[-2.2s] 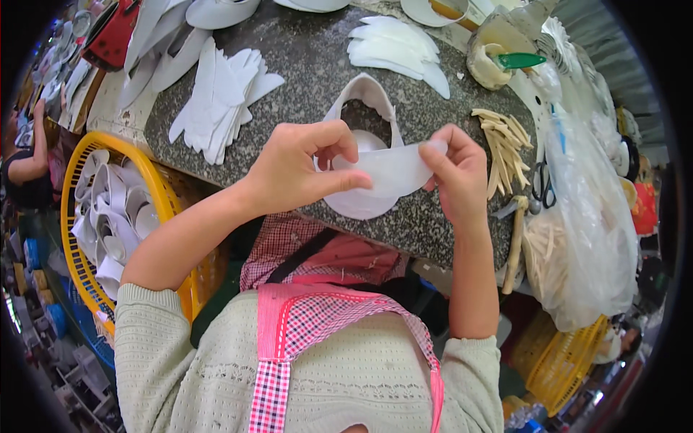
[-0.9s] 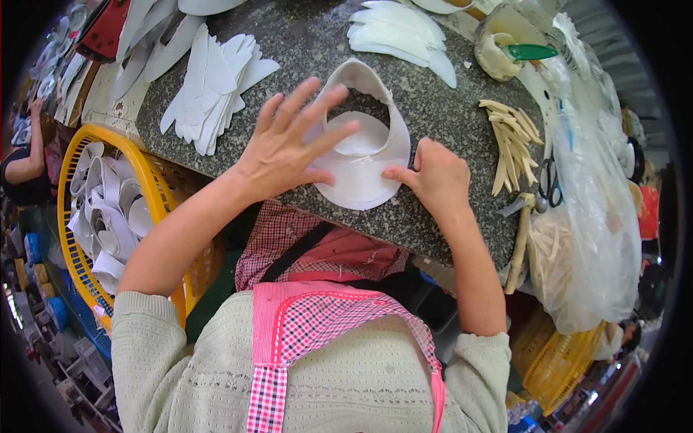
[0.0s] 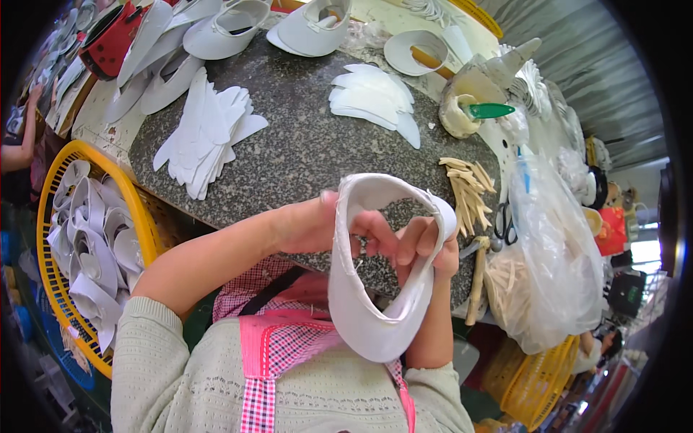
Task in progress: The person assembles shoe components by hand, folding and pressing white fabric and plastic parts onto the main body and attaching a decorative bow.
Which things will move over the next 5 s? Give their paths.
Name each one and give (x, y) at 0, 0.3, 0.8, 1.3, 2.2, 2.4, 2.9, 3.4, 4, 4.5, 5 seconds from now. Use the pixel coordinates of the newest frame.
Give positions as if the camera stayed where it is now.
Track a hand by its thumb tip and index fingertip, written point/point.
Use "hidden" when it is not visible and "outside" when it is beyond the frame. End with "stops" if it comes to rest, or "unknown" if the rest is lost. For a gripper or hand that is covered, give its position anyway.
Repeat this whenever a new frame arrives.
white shoe upper with sparkly bow: (381, 276) (382, 218) (409, 163) (394, 176) (370, 197) (368, 208) (342, 191) (332, 157) stops
long white heel stiffener strip: hidden hidden hidden hidden hidden hidden hidden hidden hidden (198, 132) (214, 110)
left hand: (326, 182)/(386, 243) (354, 212)/(371, 194) (358, 182)/(398, 137) (361, 131)/(361, 118) (295, 250)/(300, 226) (285, 234)/(284, 226) (294, 167)/(295, 143) (189, 103)/(196, 91) (193, 137)/(201, 118) (187, 127)/(194, 111) (188, 95)/(195, 89)
right hand: (434, 256)/(411, 250) (396, 211)/(396, 207) (388, 186)/(380, 170) (412, 180)/(403, 172) (338, 253)/(343, 223) (338, 262)/(340, 240) (334, 237)/(336, 225) (329, 231)/(366, 194) (220, 165)/(209, 139) (221, 164)/(208, 141) (219, 168)/(206, 145)

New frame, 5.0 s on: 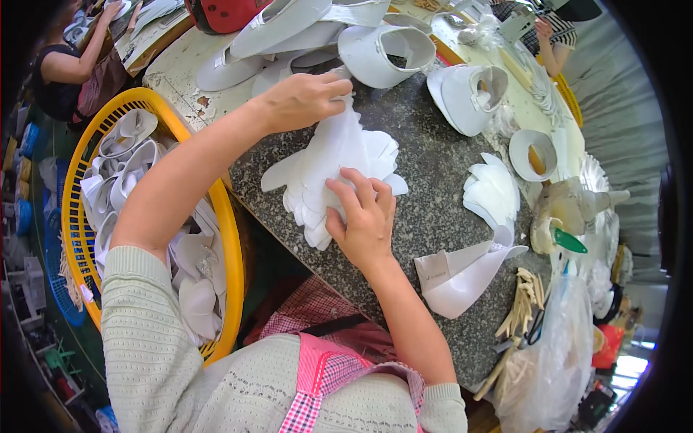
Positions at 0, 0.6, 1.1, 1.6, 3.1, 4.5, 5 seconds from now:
long white heel stiffener strip: (344, 141) (341, 140) (307, 182) (396, 269) (439, 344) outside outside
left hand: (318, 107)/(329, 105) (330, 100)/(337, 97) (232, 167)/(235, 163) (394, 215)/(384, 209) (393, 338)/(423, 317) outside outside
right hand: (335, 212)/(333, 186) (334, 211)/(332, 186) (337, 207)/(340, 176) (376, 254)/(371, 239) (444, 344)/(450, 330) (366, 254)/(365, 248) (369, 256)/(367, 249)

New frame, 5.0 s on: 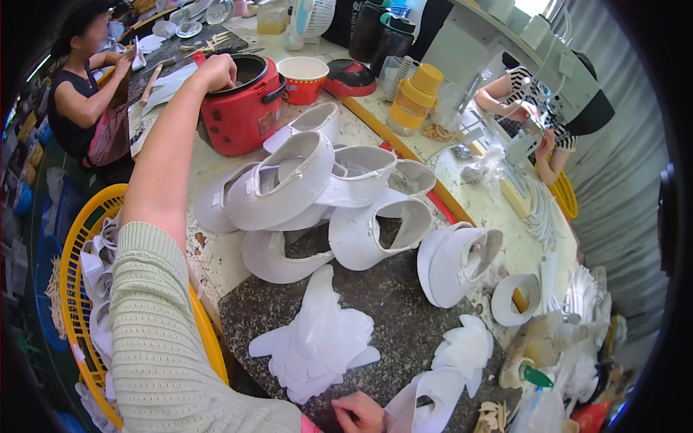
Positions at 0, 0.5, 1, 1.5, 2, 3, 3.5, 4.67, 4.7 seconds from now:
white shoe upper with sparkly bow: (424, 403) (424, 403) (424, 403) (424, 403) (416, 399) (379, 387) outside (406, 422) (407, 419)
long white heel stiffener strip: (235, 80) (238, 81) (174, 80) (530, 417) (443, 424) outside hidden hidden hidden
left hand: (230, 90)/(231, 83) (234, 84)/(233, 83) (149, 81)/(154, 78) (519, 414)/(519, 406) (385, 412)/(387, 383) (360, 424)/(369, 424) (357, 421)/(378, 416) (354, 411)/(384, 405) (356, 412)/(385, 405)
right hand: (340, 406)/(339, 402) (337, 404)/(336, 399) (338, 394)/(337, 392) (501, 415)/(539, 384) (431, 430)/(436, 426) outside outside (388, 430)/(391, 422) (388, 430)/(390, 423)

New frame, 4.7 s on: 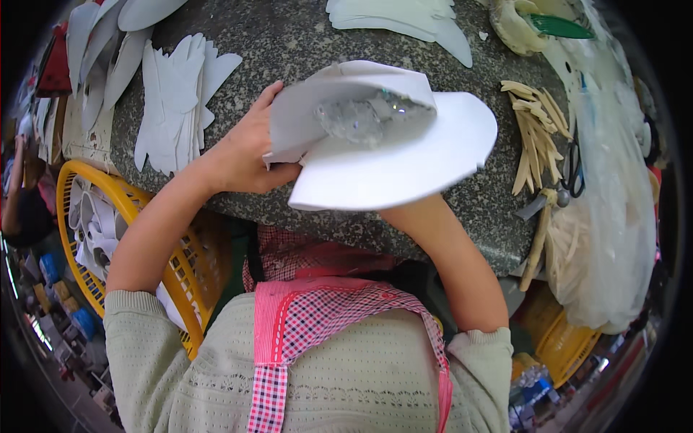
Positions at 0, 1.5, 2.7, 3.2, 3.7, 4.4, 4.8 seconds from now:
white shoe upper with sparkly bow: (381, 141) (381, 112) (292, 139) (283, 140) (279, 154) (421, 74) (410, 13)
long white heel stiffener strip: hidden hidden (305, 181) (306, 177) (289, 191) hidden hidden
left hand: (292, 165)/(318, 128) (330, 277)/(330, 267) (282, 229)/(287, 205) (283, 204)/(287, 184) (307, 302)/(297, 301) (296, 303)/(322, 294) outside/(345, 14)
right hand: (350, 168)/(339, 150) (363, 169)/(340, 148) (346, 185)/(327, 175) (347, 201)/(343, 187) (341, 200)/(341, 194) (486, 114)/(468, 64) (499, 30)/outside

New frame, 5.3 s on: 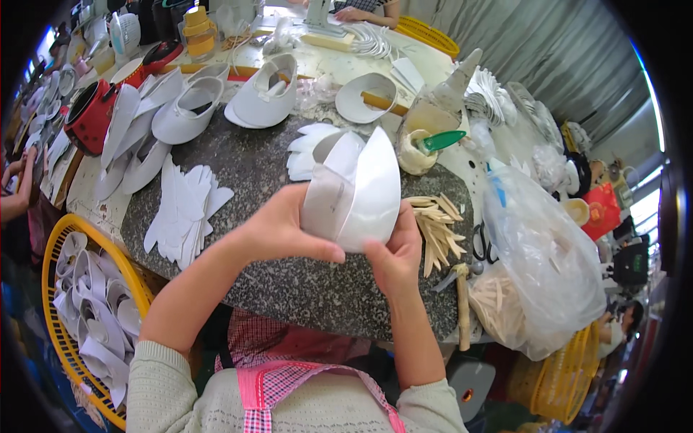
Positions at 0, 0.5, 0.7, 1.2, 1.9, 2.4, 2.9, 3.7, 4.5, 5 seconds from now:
white shoe upper with sparkly bow: (353, 195) (356, 223) (355, 212) (339, 246) (335, 241) (328, 244) (301, 264) (300, 268) (315, 271) (320, 260)
thin beige stick: hidden hidden hidden hidden (447, 232) (332, 302) (294, 287) hidden hidden hidden
left hand: (343, 254)/(351, 206) (328, 284)/(339, 251) (321, 248)/(326, 233) (308, 281)/(316, 262) (297, 279)/(303, 260) (280, 278)/(292, 261) (263, 290)/(278, 276) (257, 292)/(274, 287) (266, 299)/(278, 289) (265, 294)/(274, 289)
right hand: (369, 242)/(383, 201) (355, 289)/(374, 246) (340, 278)/(353, 254) (452, 229)/(463, 216) (447, 243)/(449, 241) (368, 302)/(355, 289) (315, 283)/(307, 276) (308, 282)/(305, 275) (308, 291)/(304, 272) (314, 274)/(317, 267)

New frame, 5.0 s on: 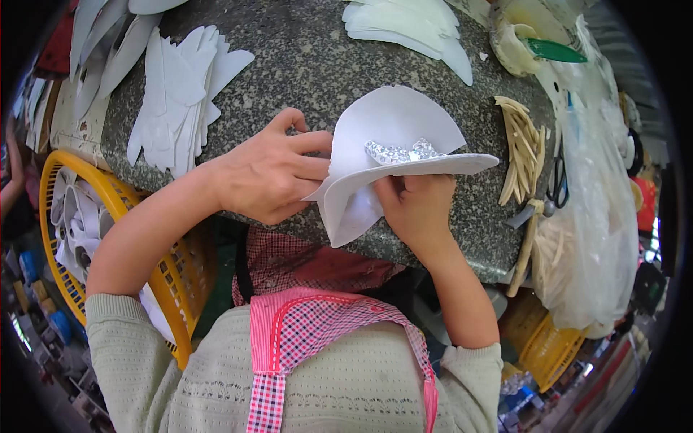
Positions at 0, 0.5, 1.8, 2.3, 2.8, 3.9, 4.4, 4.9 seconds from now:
white shoe upper with sparkly bow: (390, 155) (396, 142) (481, 166) (452, 147) (481, 178) (434, 141) (440, 164) (436, 166)
left hand: (301, 200)/(316, 193) (308, 194)/(329, 184) (459, 253)/(471, 194) (412, 222)/(417, 193) (408, 220)/(412, 191) (384, 182)/(383, 161) (396, 213)/(387, 189) (396, 214)/(390, 185)
right hand: (377, 173)/(383, 163) (374, 170)/(377, 150) (496, 227)/(482, 141) (493, 202)/(476, 142) (450, 223)/(481, 154) (427, 187)/(432, 148) (438, 198)/(463, 151) (458, 179)/(465, 142)

